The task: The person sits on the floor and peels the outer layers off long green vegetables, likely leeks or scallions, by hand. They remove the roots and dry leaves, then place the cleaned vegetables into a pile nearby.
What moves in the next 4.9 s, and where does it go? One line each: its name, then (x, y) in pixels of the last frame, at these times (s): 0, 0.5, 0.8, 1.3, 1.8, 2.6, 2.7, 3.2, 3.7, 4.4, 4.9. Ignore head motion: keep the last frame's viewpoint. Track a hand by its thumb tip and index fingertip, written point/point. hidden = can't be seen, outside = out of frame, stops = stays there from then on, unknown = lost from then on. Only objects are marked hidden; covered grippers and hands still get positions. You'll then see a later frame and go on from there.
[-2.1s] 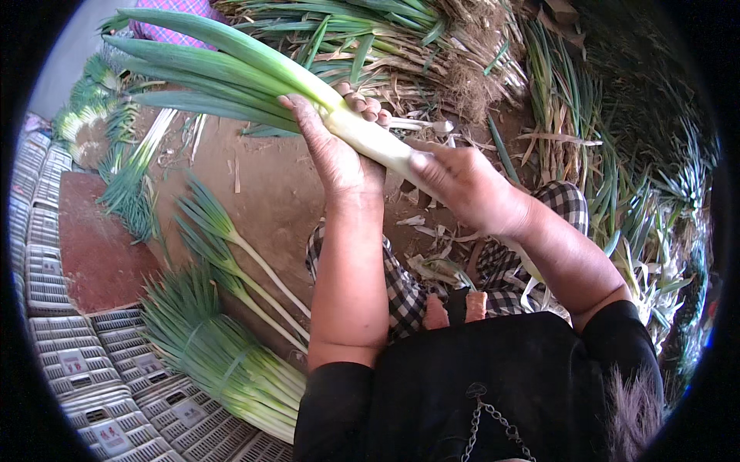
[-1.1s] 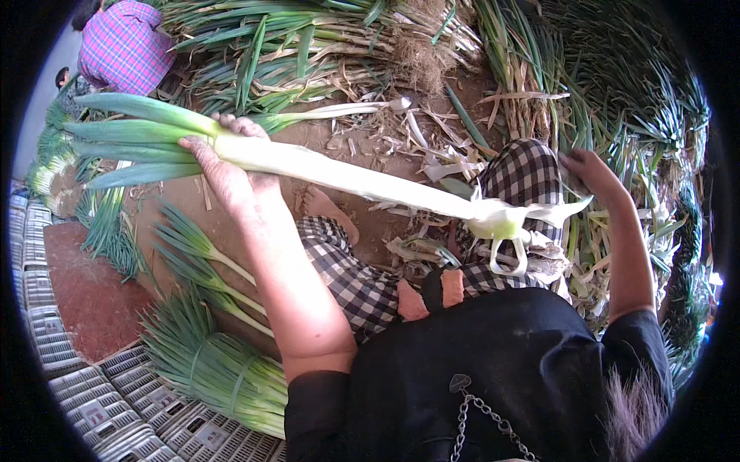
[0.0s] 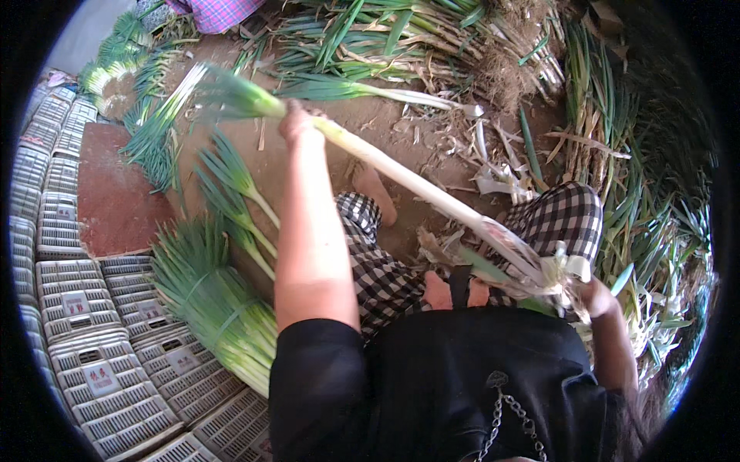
long leek with thick white stalk: (364, 151) (328, 145) (359, 100) (396, 93) (396, 106) (377, 114) (377, 114) (440, 67) (490, 68) (367, 127) (314, 111)
left hand: (294, 94)/(306, 104) (272, 107)/(281, 114) (302, 76)/(313, 80) (382, 65)/(385, 68) (316, 56)/(372, 46) (305, 81)/(318, 64) (306, 80)/(319, 63) (406, 98)/(425, 118) (438, 101)/(425, 96) (244, 107)/(270, 101) (263, 106)/(276, 103)
right hand: (567, 283)/(557, 268) (642, 326)/(647, 315) (659, 270)/(668, 251) (443, 135)/(449, 129) (460, 150)/(443, 159) (426, 175)/(431, 157) (419, 172)/(423, 157) (474, 78)/(455, 86) (490, 113)/(483, 96) (550, 175)/(530, 192) (673, 303)/(683, 293)

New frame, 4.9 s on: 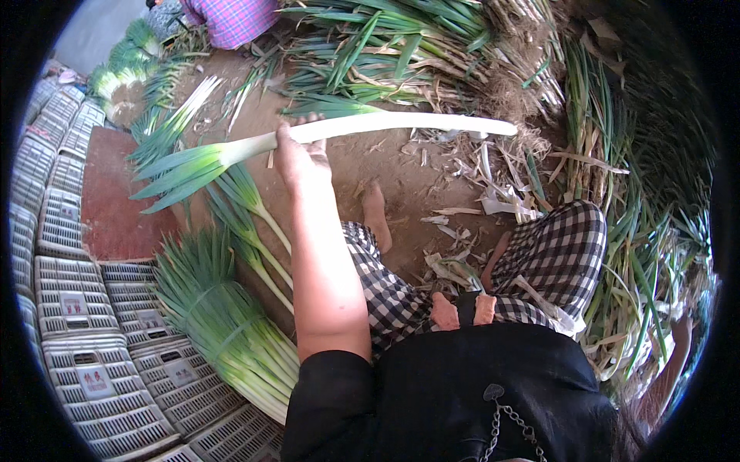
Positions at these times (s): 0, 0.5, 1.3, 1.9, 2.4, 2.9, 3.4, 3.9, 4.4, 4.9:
long leek with thick white stalk: (330, 128) (418, 125) (388, 109) (368, 115) (344, 125) (367, 125) (366, 133) (352, 161) (359, 157) (364, 156)
left hand: (280, 121)/(292, 119) (389, 91)/(388, 96) (393, 95)/(388, 93) (362, 95)/(362, 94) (307, 99)/(309, 103) (359, 91)/(352, 101) (332, 89)/(346, 102) (281, 113)/(292, 136) (314, 97)/(331, 127) (322, 95)/(344, 124)
right hand: (675, 306)/(684, 295) (470, 172)/(472, 126) (472, 165)/(466, 158) (521, 141)/(507, 144) (568, 187)/(577, 160) (474, 191)/(468, 188) (489, 172)/(486, 182) (627, 203)/(640, 186) (460, 222)/(459, 210) (468, 227)/(460, 212)

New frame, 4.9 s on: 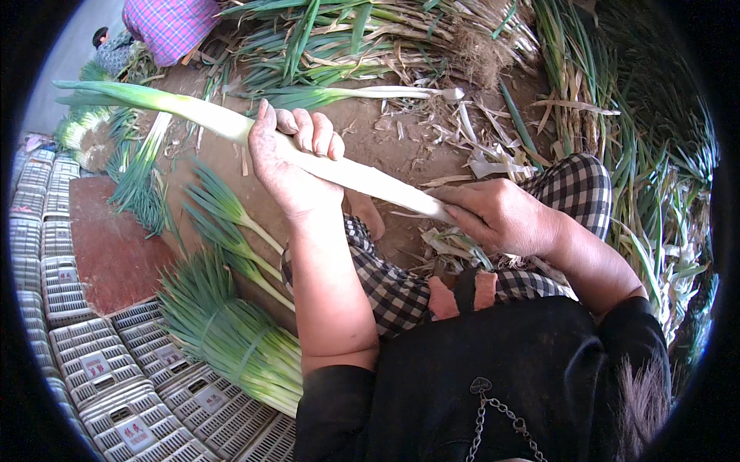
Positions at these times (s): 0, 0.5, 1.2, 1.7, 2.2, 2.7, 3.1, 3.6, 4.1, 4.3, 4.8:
long leek with thick white stalk: (318, 164) (327, 153) (338, 174) (341, 154) (316, 152) (329, 155) (345, 150) (347, 146) (361, 144) (375, 131) (375, 139)
left hand: (255, 107)/(287, 134) (271, 110)/(308, 126) (202, 163)/(212, 182) (259, 128)/(265, 134) (259, 132)/(265, 135) (248, 138)/(255, 139) (302, 105)/(313, 103) (302, 110)/(316, 114) (310, 101)/(343, 109) (354, 108)/(367, 97) (344, 96)/(349, 105)
right hand: (455, 216)/(444, 199) (450, 198)/(455, 199) (642, 192)/(649, 180) (495, 217)/(488, 174) (505, 172)/(502, 171) (580, 154)/(586, 128) (407, 188)/(411, 161) (401, 126)/(388, 126) outside/(474, 18) (408, 151)/(417, 134) (427, 193)/(433, 168)

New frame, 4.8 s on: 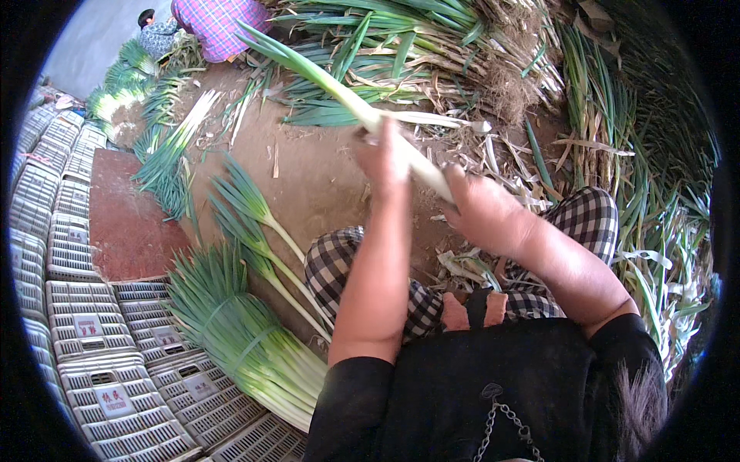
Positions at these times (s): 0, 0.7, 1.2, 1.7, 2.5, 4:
long leek with thick white stalk: (410, 155) (406, 169) (425, 196) (376, 198) hidden (277, 265)
long leek with pale stalk and green leaves: hidden hidden hidden hidden (619, 172) (582, 178)
left hand: (388, 113)/(390, 122) (341, 131)/(366, 131) (364, 139)/(398, 147) (264, 129)/(286, 134) (334, 183)/(328, 175) (536, 95)/(551, 95)
right hand: (451, 207)/(458, 185) (452, 236)/(457, 214) (453, 251)/(458, 244) (523, 280)/(512, 289) (599, 225)/(602, 228) (645, 288)/(621, 268)

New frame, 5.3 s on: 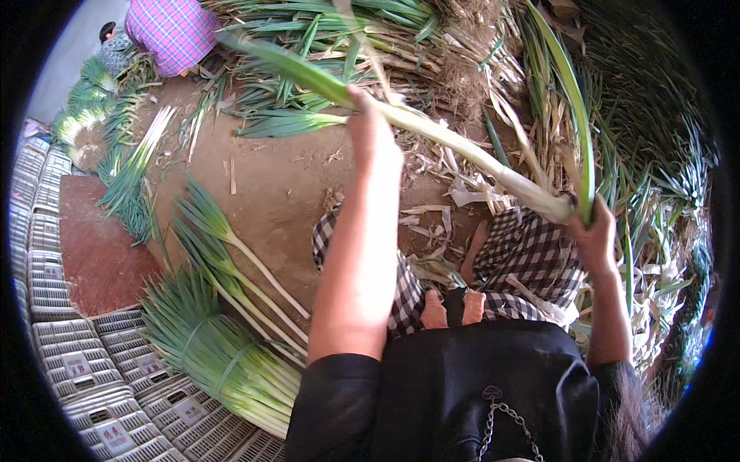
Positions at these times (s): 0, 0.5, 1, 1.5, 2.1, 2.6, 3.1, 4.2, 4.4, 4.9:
long leek with pale stalk and green leaves: (416, 125) (372, 104) (388, 116) (376, 120) (391, 105) (354, 130) (336, 163) (355, 158) (369, 151) (434, 109)
left hand: (362, 88)/(383, 101) (268, 97)/(297, 94) (341, 89)/(354, 93) (331, 94)/(346, 100) (328, 87)/(369, 61) (304, 88)/(320, 103) (224, 134)/(248, 145) (272, 114)/(302, 94) (312, 103)/(336, 91) (470, 210)/(462, 208)
right hand: (581, 217)/(585, 202) (658, 296)/(667, 289) (447, 140)/(445, 115) (432, 135)/(428, 127) (448, 108)/(431, 131) (502, 111)/(494, 116) (664, 241)/(668, 237) (453, 269)/(457, 239) (427, 238)/(434, 215) (475, 156)/(475, 143)

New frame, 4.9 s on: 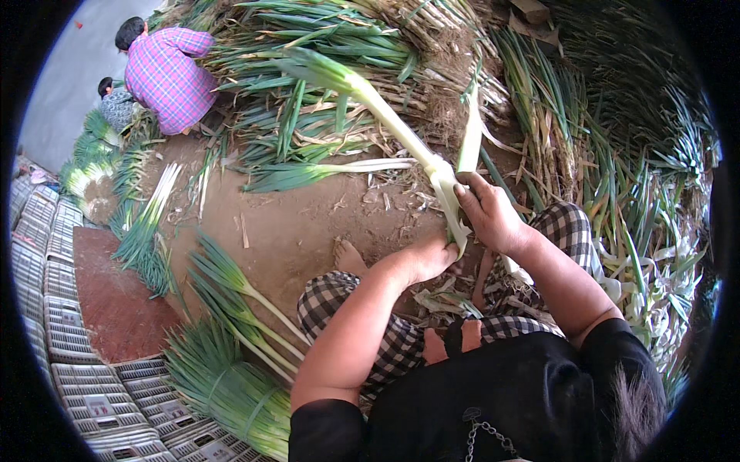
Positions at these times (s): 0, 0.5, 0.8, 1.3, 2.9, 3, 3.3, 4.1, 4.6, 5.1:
long leek with pale stalk and green leaves: (419, 150) (375, 199) (373, 220) (366, 217) (375, 177) (373, 174) (339, 179) hidden hidden hidden
left hand: (462, 244)/(456, 242) (350, 165)/(361, 176) (317, 166)/(334, 194) (282, 170)/(303, 180) (316, 152)/(317, 159) (311, 151)/(313, 158) (260, 160)/(269, 158) (410, 185)/(410, 177) (452, 204)/(444, 198) (455, 192)/(447, 183)
right hand: (458, 193)/(458, 180) (439, 259)/(422, 236) (434, 213)/(416, 183) (479, 258)/(463, 247) (559, 278)/(558, 277) (565, 281)/(565, 280) (600, 250)/(598, 256) (567, 239)/(574, 224) (559, 201)/(565, 210) (554, 197)/(557, 202)

